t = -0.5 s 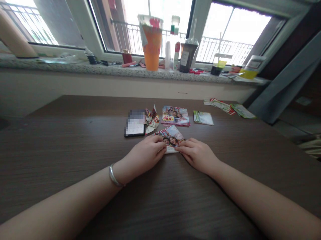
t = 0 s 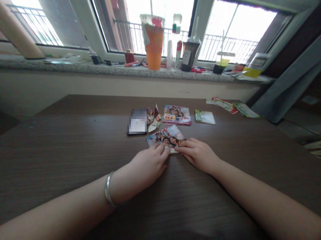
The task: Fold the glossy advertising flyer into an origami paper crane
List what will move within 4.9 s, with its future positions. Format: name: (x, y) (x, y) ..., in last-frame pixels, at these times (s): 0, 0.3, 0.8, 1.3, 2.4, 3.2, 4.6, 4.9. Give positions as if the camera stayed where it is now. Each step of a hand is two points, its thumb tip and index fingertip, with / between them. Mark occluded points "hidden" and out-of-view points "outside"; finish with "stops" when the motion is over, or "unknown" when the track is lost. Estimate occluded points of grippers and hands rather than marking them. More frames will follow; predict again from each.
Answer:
left hand: (165, 162)/(172, 149) (162, 170)/(167, 155) (158, 168)/(165, 157) (160, 168)/(166, 157) (161, 169)/(165, 156) (161, 168)/(165, 155) (165, 176)/(171, 158) (165, 175)/(172, 159)
right hand: (181, 153)/(174, 150) (178, 157)/(174, 156) stops

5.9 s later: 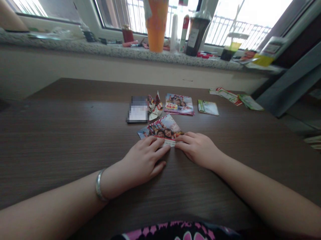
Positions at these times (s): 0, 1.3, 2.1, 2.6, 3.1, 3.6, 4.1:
left hand: (166, 162)/(171, 148) (163, 163)/(168, 149) (166, 163)/(171, 148) (164, 161)/(168, 151) (157, 159)/(164, 152) (148, 154)/(159, 156) (146, 153)/(155, 157)
right hand: (181, 148)/(176, 147) (191, 146)/(190, 147) (184, 153)/(177, 153) (184, 151)/(177, 153) (185, 152)/(178, 152) stops

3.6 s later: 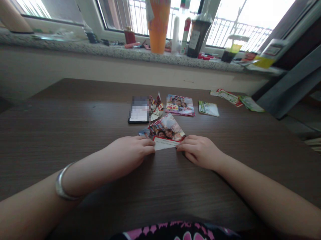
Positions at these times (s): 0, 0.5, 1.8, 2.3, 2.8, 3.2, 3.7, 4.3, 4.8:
glossy advertising flyer: (165, 133) (165, 133) (172, 144) (170, 144) (170, 140) (171, 139) (177, 139) (180, 139) (181, 135)
left hand: (146, 152)/(157, 155) (145, 152)/(154, 156) (161, 161)/(171, 150) (163, 169)/(166, 144) (160, 161)/(169, 149) (160, 154)/(170, 147) (160, 168)/(174, 148) (161, 173)/(174, 149) (162, 177)/(177, 151)
right hand: (185, 151)/(178, 152) (186, 151)/(179, 152) (188, 141)/(180, 139) (183, 160)/(175, 146) (182, 158)/(176, 147) (182, 158)/(176, 150) (182, 155)/(182, 154) (182, 147)/(184, 150) (183, 141)/(187, 145)

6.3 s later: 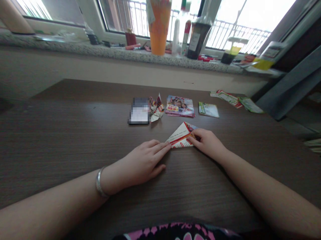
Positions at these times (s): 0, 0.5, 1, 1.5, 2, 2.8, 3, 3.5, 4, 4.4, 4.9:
right hand: (188, 138)/(190, 142) (189, 136)/(193, 140) (193, 135)/(193, 138) (193, 137)/(192, 140) (191, 136)/(189, 133) (179, 144)/(182, 146) stops

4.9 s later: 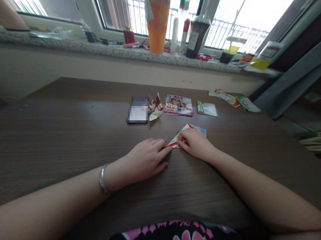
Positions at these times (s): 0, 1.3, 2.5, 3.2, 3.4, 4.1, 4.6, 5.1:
glossy advertising flyer: (184, 135) (184, 135) (172, 129) stops
left hand: (166, 163)/(173, 148) (162, 158)/(171, 150) (164, 163)/(172, 149) stops
right hand: (178, 142)/(180, 143) (178, 143)/(181, 144) (178, 149)/(171, 148) (182, 142)/(176, 143) (184, 139)/(178, 140) (188, 134)/(183, 133) (191, 130)/(187, 129) (186, 136)/(181, 131)

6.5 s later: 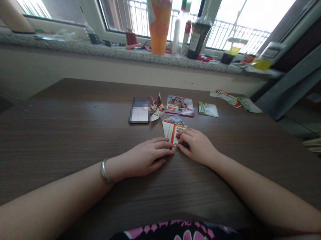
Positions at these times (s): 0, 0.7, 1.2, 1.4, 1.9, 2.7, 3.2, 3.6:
glossy advertising flyer: (174, 131) (175, 131) (174, 132) (175, 132) (174, 132) (171, 142) (173, 141) (173, 145)
left hand: (165, 160)/(177, 155) (166, 160)/(176, 158) (165, 160)/(176, 157) (164, 159)/(176, 158) (164, 160)/(176, 158) (162, 159)/(175, 147) (163, 159)/(172, 145) (163, 156)/(169, 150)
right hand: (178, 145)/(180, 144) (179, 139)/(184, 125) (186, 129)/(189, 124) (188, 127)/(189, 124) (184, 131)/(179, 125) (182, 139)/(176, 129) (191, 129)/(183, 129) (182, 143)/(180, 140)

